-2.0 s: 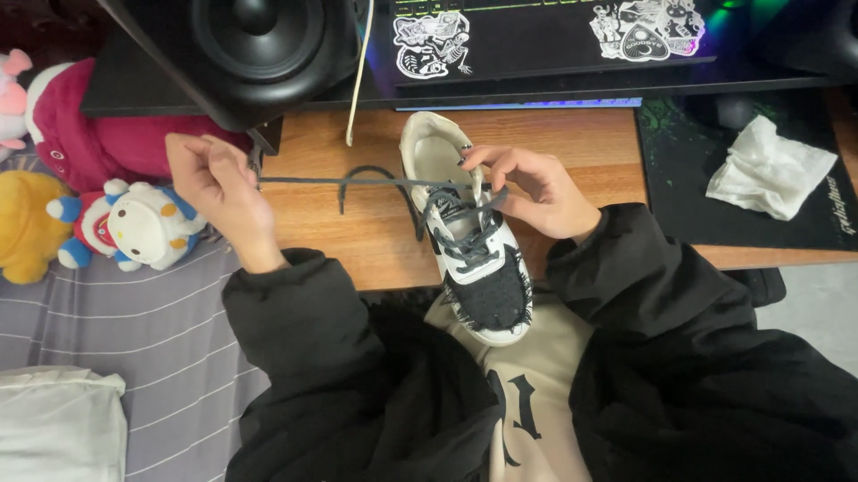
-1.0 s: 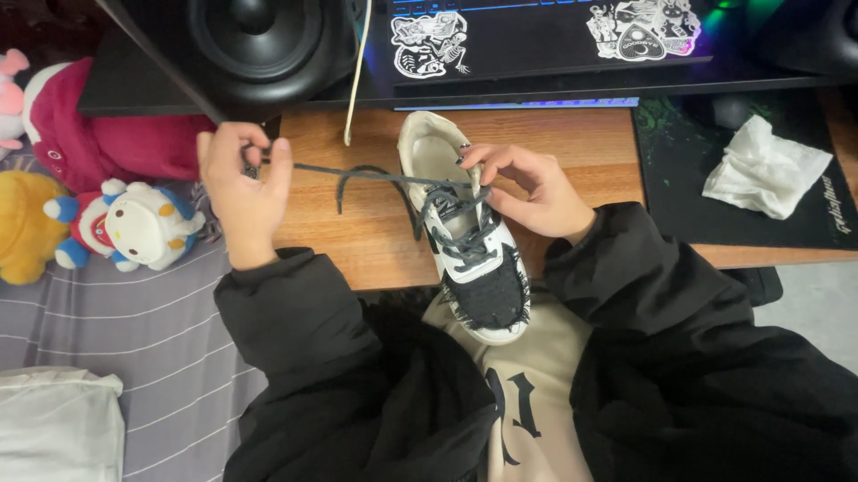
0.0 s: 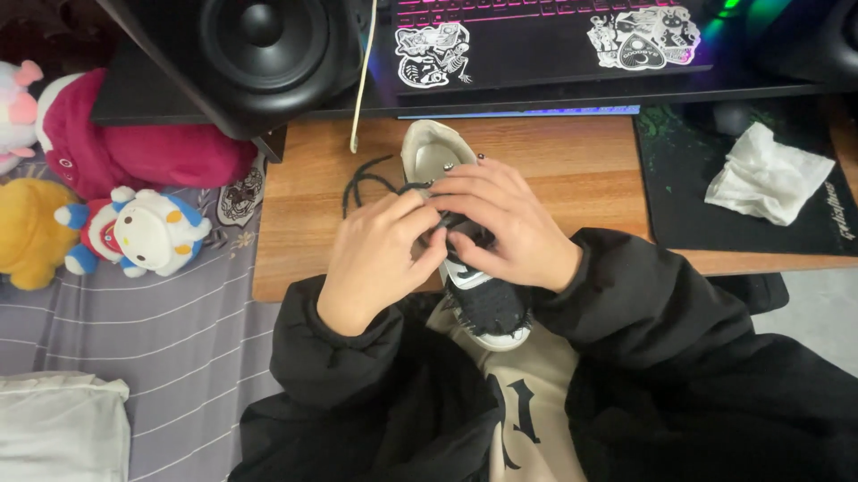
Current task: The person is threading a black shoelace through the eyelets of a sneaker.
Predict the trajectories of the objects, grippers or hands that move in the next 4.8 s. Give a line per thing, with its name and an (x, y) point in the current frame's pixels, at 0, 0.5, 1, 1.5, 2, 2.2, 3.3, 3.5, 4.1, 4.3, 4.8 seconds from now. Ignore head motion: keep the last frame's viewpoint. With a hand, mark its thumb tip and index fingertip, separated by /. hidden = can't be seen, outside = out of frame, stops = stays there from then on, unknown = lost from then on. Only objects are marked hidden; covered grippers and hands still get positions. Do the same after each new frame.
black shoelace: (449, 218) (436, 187) (442, 233) (440, 187) (445, 250) (449, 254) (436, 207) stops
left hand: (440, 235)/(425, 241) (337, 199)/(346, 206) (433, 236)/(431, 238) (317, 194)/(332, 203) (325, 260)/(325, 279) (313, 278)/(317, 287) (409, 230)/(409, 212) (410, 226)/(410, 209) stops
right hand: (445, 233)/(432, 205) (489, 175)/(486, 174) (444, 252)/(450, 248) (536, 163)/(527, 188) (521, 223)/(539, 257) (492, 235)/(517, 263) (445, 218)/(439, 212) stops

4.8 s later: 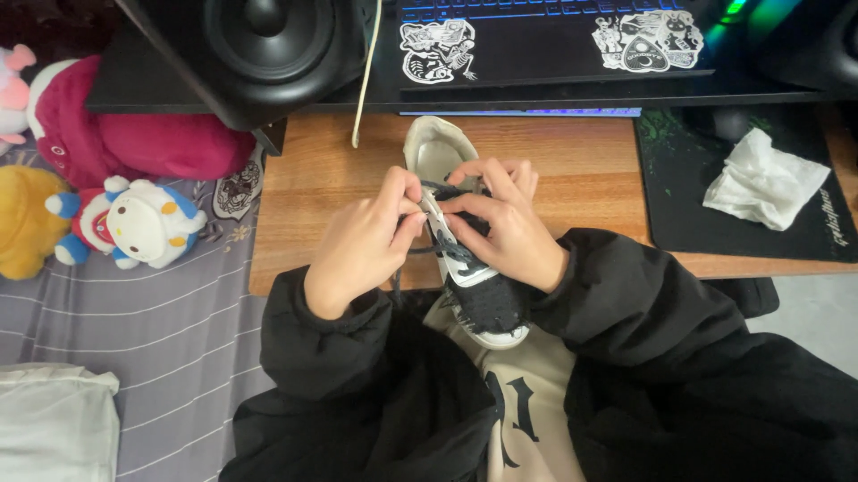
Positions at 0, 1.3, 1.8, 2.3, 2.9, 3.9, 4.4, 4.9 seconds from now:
black shoelace: (444, 202) (470, 196) (477, 199) (462, 204) (463, 209) (460, 200) (460, 201) (479, 230)
left hand: (417, 217)/(415, 200) (430, 197)/(425, 210) (435, 226)/(433, 205) (430, 231)/(425, 225) (420, 204)/(438, 195) (400, 196)/(409, 181) (392, 184)/(408, 166) (475, 226)/(466, 200)
right hand: (446, 216)/(442, 213) (620, 102)/(620, 108) (710, 94)/(704, 91) (484, 193)/(476, 173) (486, 185)/(482, 182) (501, 181)/(486, 162) (498, 187)/(497, 172) (500, 253)/(485, 250)

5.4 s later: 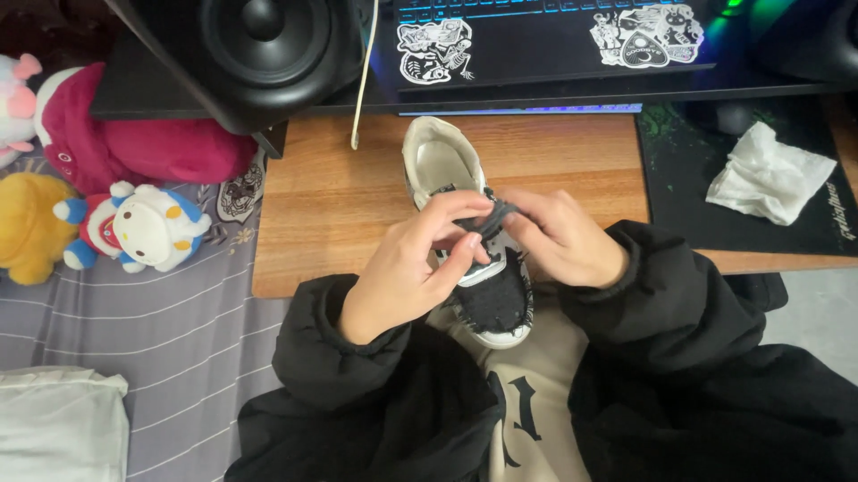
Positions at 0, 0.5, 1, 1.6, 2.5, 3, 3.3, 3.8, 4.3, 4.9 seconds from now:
black shoelace: (484, 222) (484, 212) (478, 215) (486, 213) (474, 216) (471, 213) (467, 212) (467, 209) (460, 209) (466, 213)
left hand: (473, 238)/(489, 203) (481, 229)/(467, 161) (461, 210)/(467, 201) (488, 233)/(476, 228) (461, 202)/(472, 196) (470, 226)/(465, 203) (449, 223)/(460, 202) (442, 210)/(437, 188) (335, 169)/(373, 163) (426, 214)/(450, 209)
right hand: (508, 213)/(492, 227) (501, 193)/(495, 210) (487, 225)/(485, 237) (508, 198)/(493, 228) (488, 221)/(483, 236) (498, 201)/(491, 225) (499, 197)/(490, 214) (501, 196)/(492, 208) (506, 193)/(497, 210) (496, 201)/(486, 213)

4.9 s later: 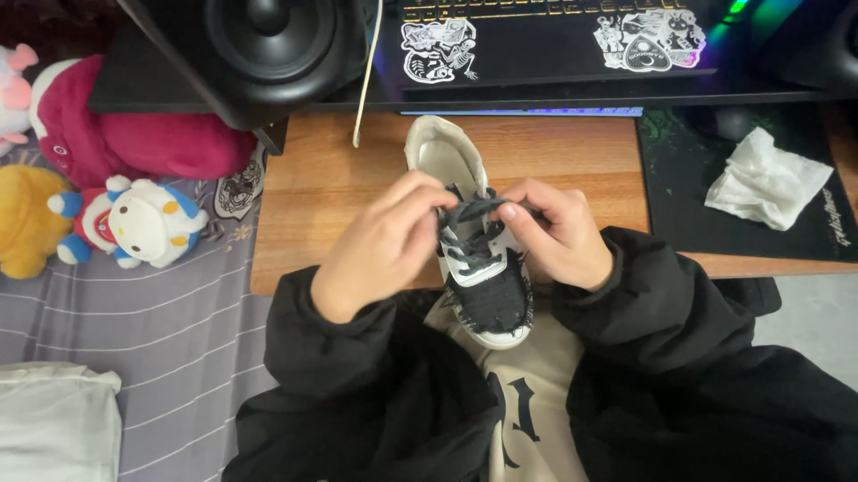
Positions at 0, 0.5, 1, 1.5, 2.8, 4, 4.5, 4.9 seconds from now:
black shoelace: (471, 213) (464, 214) (467, 210) (481, 210) (488, 213) (488, 209) (480, 216) (478, 217)
left hand: (431, 213)/(455, 209) (424, 213)/(435, 204) (432, 207)/(432, 212) (456, 188)/(467, 206) (493, 237)/(487, 251) (496, 199)/(493, 186) (506, 218)/(502, 183) (504, 221)/(503, 189)
right hand: (502, 201)/(491, 213) (503, 210)/(502, 177) (528, 208)/(517, 213) (577, 184)/(543, 217) (498, 209)/(493, 197) (510, 202)/(496, 193) (493, 220)/(475, 208) (493, 220)/(476, 212)

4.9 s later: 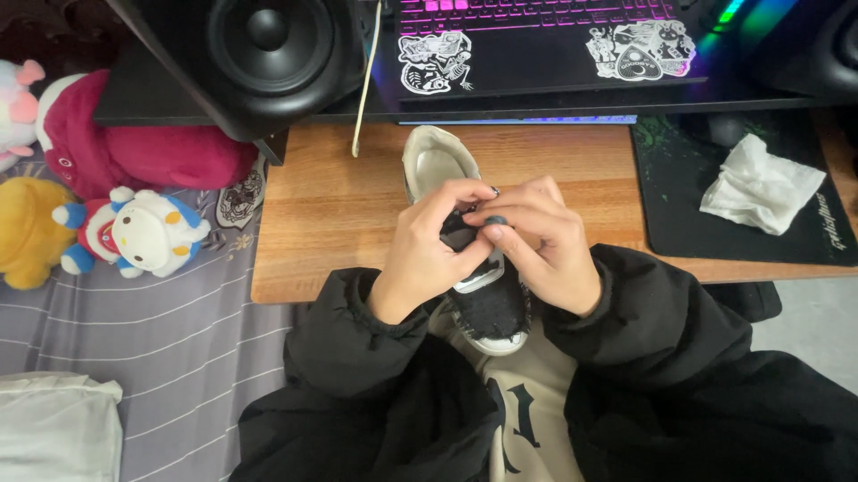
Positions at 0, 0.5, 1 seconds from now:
left hand: (498, 227)/(496, 196) (480, 222)/(492, 194) (478, 220)/(491, 195)

